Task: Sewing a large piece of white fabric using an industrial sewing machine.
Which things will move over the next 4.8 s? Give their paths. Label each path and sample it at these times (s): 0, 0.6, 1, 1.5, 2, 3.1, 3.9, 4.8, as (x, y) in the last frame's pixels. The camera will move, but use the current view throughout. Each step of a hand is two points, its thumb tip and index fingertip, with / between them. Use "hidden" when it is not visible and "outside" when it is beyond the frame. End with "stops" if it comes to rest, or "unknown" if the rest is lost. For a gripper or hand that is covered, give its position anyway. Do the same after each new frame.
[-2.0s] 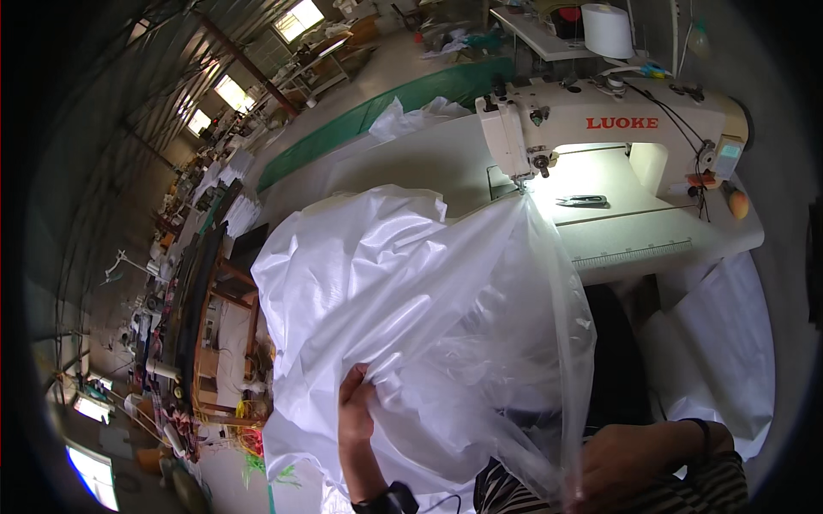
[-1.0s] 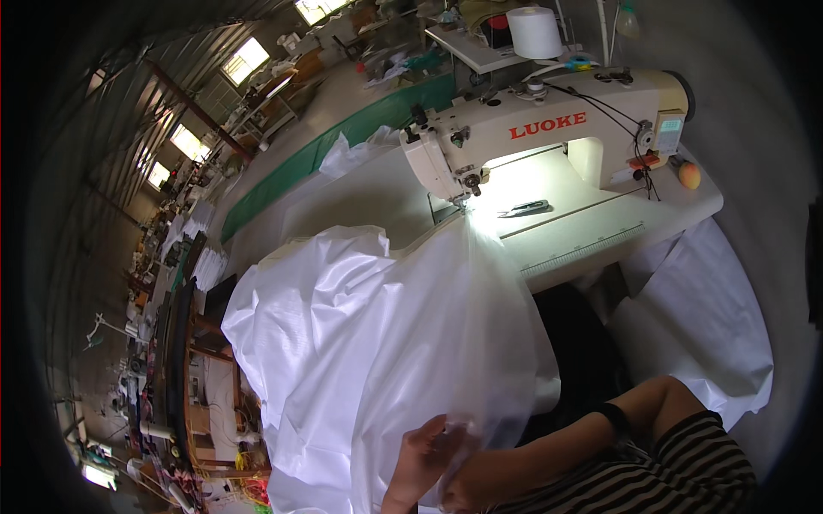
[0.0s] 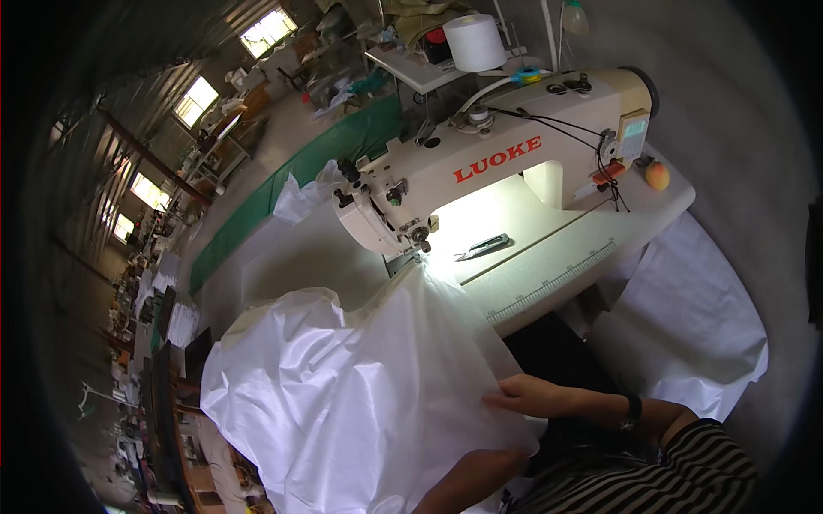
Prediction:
left hand: (519, 462)/(523, 457) (428, 307)/(425, 290) (427, 305)/(426, 290) (433, 299)/(428, 281) (431, 297)/(429, 272) (426, 299)/(425, 274) (429, 295)/(427, 273) (433, 296)/(430, 274)
right hand: (487, 401)/(489, 407) (504, 395)/(506, 406) (450, 260)/(452, 257) (436, 265)/(439, 256) (454, 281)/(461, 279) (434, 270)/(439, 266) (446, 293)/(446, 284) (447, 298)/(445, 294)

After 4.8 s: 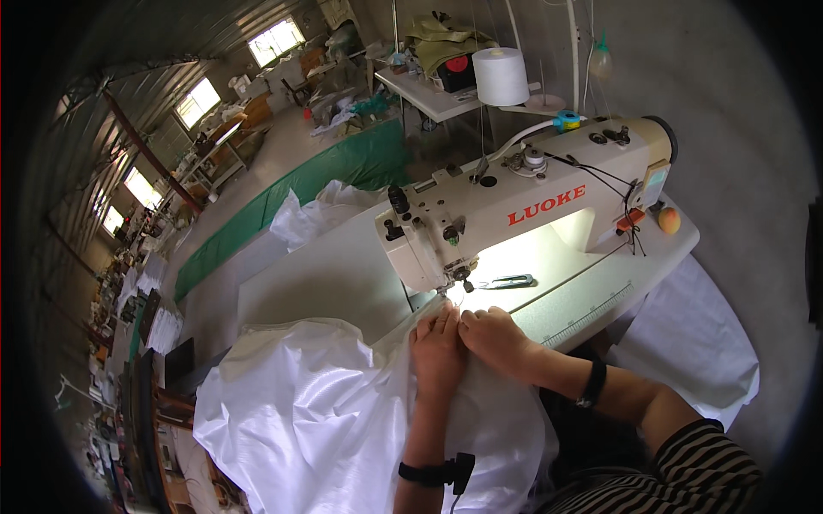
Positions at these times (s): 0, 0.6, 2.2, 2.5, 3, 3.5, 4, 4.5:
large white fabric sheet: (360, 418) (359, 417) (377, 418) (382, 436) (387, 448) (381, 445) (381, 449) (382, 439)
left hand: (457, 332)/(456, 310) (452, 338)/(452, 317) (466, 469)/(462, 458) (524, 486)/(503, 469) (522, 508)/(508, 496) (511, 507)/(514, 494) (529, 501)/(528, 495) (544, 493)/(542, 486)
right hand: (471, 334)/(469, 331) (460, 316)/(451, 307) (549, 428)/(545, 414) (543, 472)/(539, 466) outside (540, 449)/(534, 437) (546, 513)/(546, 506) (515, 421)/(509, 394)

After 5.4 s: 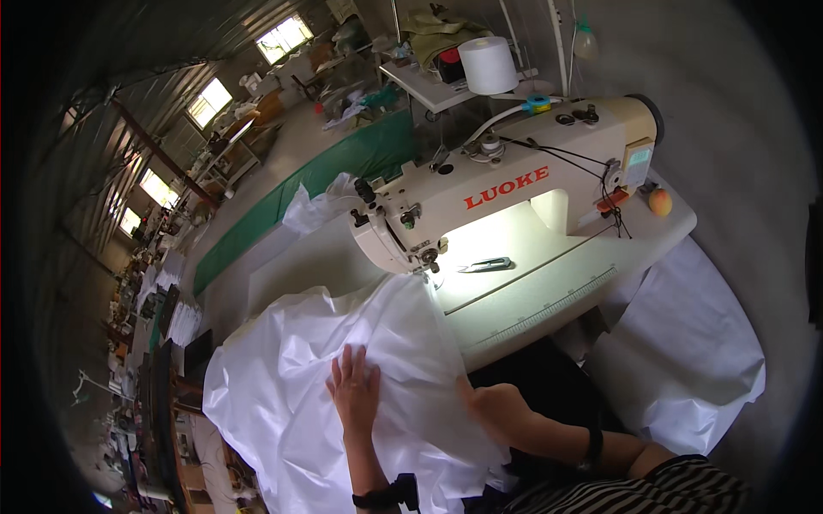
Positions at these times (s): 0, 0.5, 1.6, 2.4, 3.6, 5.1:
large white fabric sheet: (354, 398) (351, 384) (346, 385) (342, 376) (300, 391) (364, 416)
left hand: (378, 373)/(363, 352) (389, 352)/(391, 333) (439, 316)/(438, 301) (387, 318)/(386, 300) (202, 389)/(196, 371) (436, 487)/(393, 468)
right hand: (484, 411)/(469, 377) (502, 396)/(486, 368) (509, 391)/(494, 370) (470, 377)/(462, 353) (516, 437)/(508, 427) (510, 506)/(500, 506)

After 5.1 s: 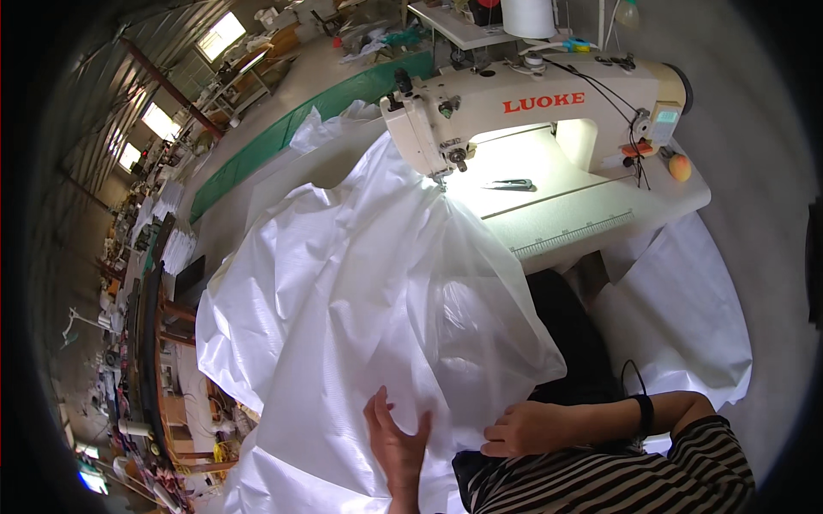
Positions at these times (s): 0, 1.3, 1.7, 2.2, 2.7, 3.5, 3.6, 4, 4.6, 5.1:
large white fabric sheet: (360, 328) (376, 316) (375, 320) (362, 309) (348, 285) (344, 282) (343, 286) (342, 296) stops
left hand: (428, 418)/(386, 391) (460, 424)/(457, 419) (501, 423)/(499, 419) (498, 415)/(500, 416) (483, 380)/(487, 378) (460, 376)/(462, 369) (469, 385)/(469, 373) (424, 384)/(405, 371) (420, 419)/(418, 405) (453, 404)/(447, 392)
right hand: (505, 448)/(494, 446) (558, 381)/(561, 365) (520, 464)/(534, 452) (473, 330)/(456, 316) (473, 295)/(473, 262) (499, 291)/(500, 271) (509, 314)/(510, 300) (504, 355)/(504, 346) (472, 405)/(459, 389) (487, 386)/(474, 376)

